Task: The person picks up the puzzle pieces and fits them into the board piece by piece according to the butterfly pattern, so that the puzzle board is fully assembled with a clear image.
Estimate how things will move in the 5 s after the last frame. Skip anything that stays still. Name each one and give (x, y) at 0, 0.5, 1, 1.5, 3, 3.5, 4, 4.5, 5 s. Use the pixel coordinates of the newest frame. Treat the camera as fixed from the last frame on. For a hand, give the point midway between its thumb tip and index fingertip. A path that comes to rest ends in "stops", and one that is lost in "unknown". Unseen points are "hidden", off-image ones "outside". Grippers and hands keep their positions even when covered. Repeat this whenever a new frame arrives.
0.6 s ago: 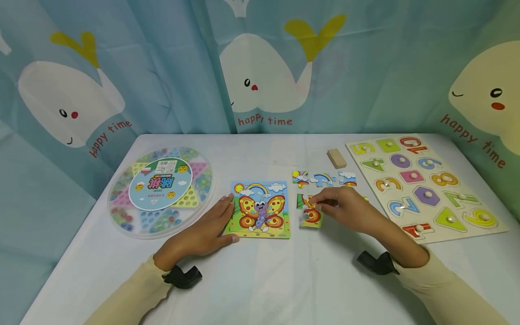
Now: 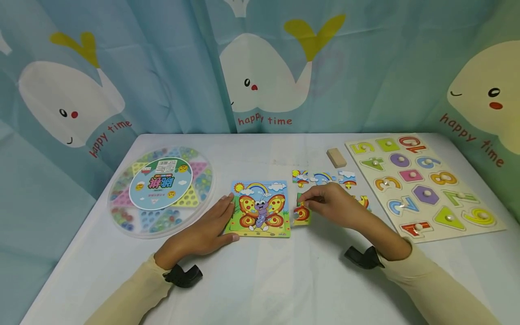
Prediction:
puzzle piece with round orange lower wing: (301, 216) (290, 215) (279, 217) (277, 220) stops
right hand: (313, 204) (303, 203) (287, 207) (283, 213) (282, 221) (282, 220) (292, 207) (312, 199) (316, 198)

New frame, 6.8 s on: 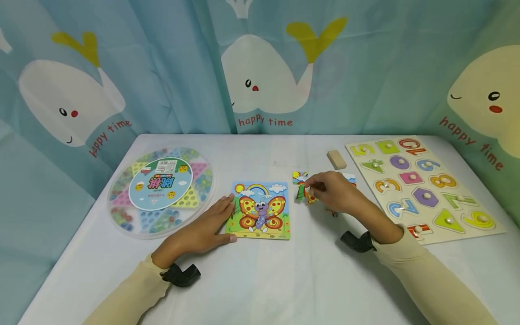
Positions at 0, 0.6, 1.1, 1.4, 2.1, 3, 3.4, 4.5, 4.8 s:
puzzle piece with green tree and wing: (306, 193) (288, 193) (272, 197) (265, 198) (252, 200) (243, 206) stops
right hand: (318, 191) (300, 188) (283, 190) (277, 192) (262, 194) (252, 201) (250, 199) (251, 198) (253, 196)

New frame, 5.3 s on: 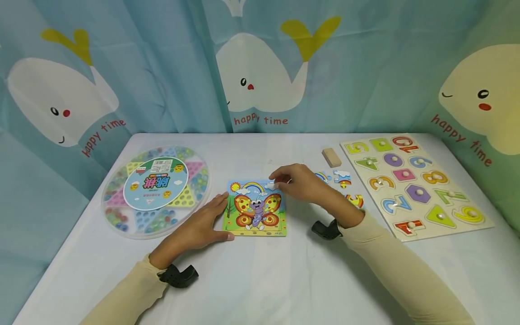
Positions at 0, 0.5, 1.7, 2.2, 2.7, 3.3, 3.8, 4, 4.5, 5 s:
puzzle piece with purple butterfly face: (329, 202) (329, 202) (329, 202) (329, 202) (329, 202) (330, 203) (328, 199) (326, 198) (318, 196) (318, 190)
right hand: (284, 183) (316, 181) (337, 192) (333, 198) (332, 198) (337, 194) (338, 190) (338, 188) (331, 185) (323, 179)

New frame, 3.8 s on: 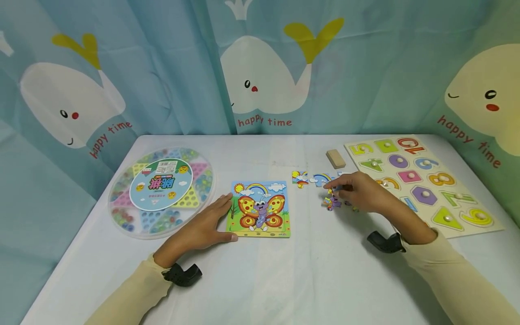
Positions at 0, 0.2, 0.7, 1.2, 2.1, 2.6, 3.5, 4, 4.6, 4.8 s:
puzzle piece with purple butterfly face: (331, 200) (329, 199) (322, 197) (321, 191) (298, 192) (286, 192) (264, 204) stops
right hand: (343, 192) (342, 190) (335, 186) (326, 180) (308, 182) (296, 181) (272, 189) (266, 196) stops

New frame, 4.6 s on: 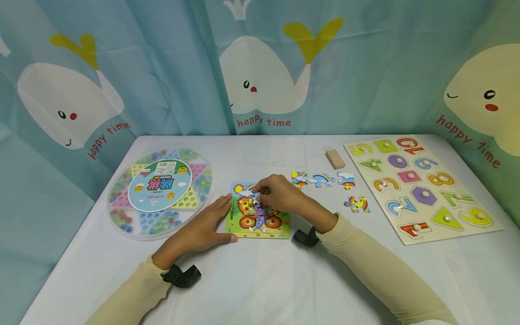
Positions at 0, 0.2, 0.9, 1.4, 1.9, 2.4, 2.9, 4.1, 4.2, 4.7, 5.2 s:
right hand: (265, 197) (265, 197) (263, 207) (263, 206) (265, 204) (266, 202) (272, 198) (305, 194) (306, 195) (329, 190) (345, 190)

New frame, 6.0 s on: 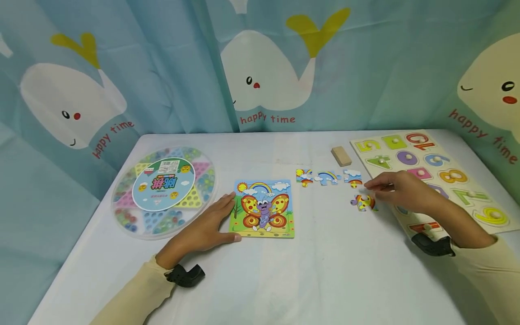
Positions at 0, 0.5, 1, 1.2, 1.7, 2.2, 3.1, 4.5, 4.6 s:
puzzle piece with yellow wing and purple tab: (364, 202) (364, 202) (363, 202) (363, 202) (363, 201) (363, 201) (361, 197) (317, 190) (314, 190)
right hand: (380, 192) (373, 196) (369, 199) (368, 200) (368, 201) (369, 202) (370, 192) (325, 185) (321, 186)

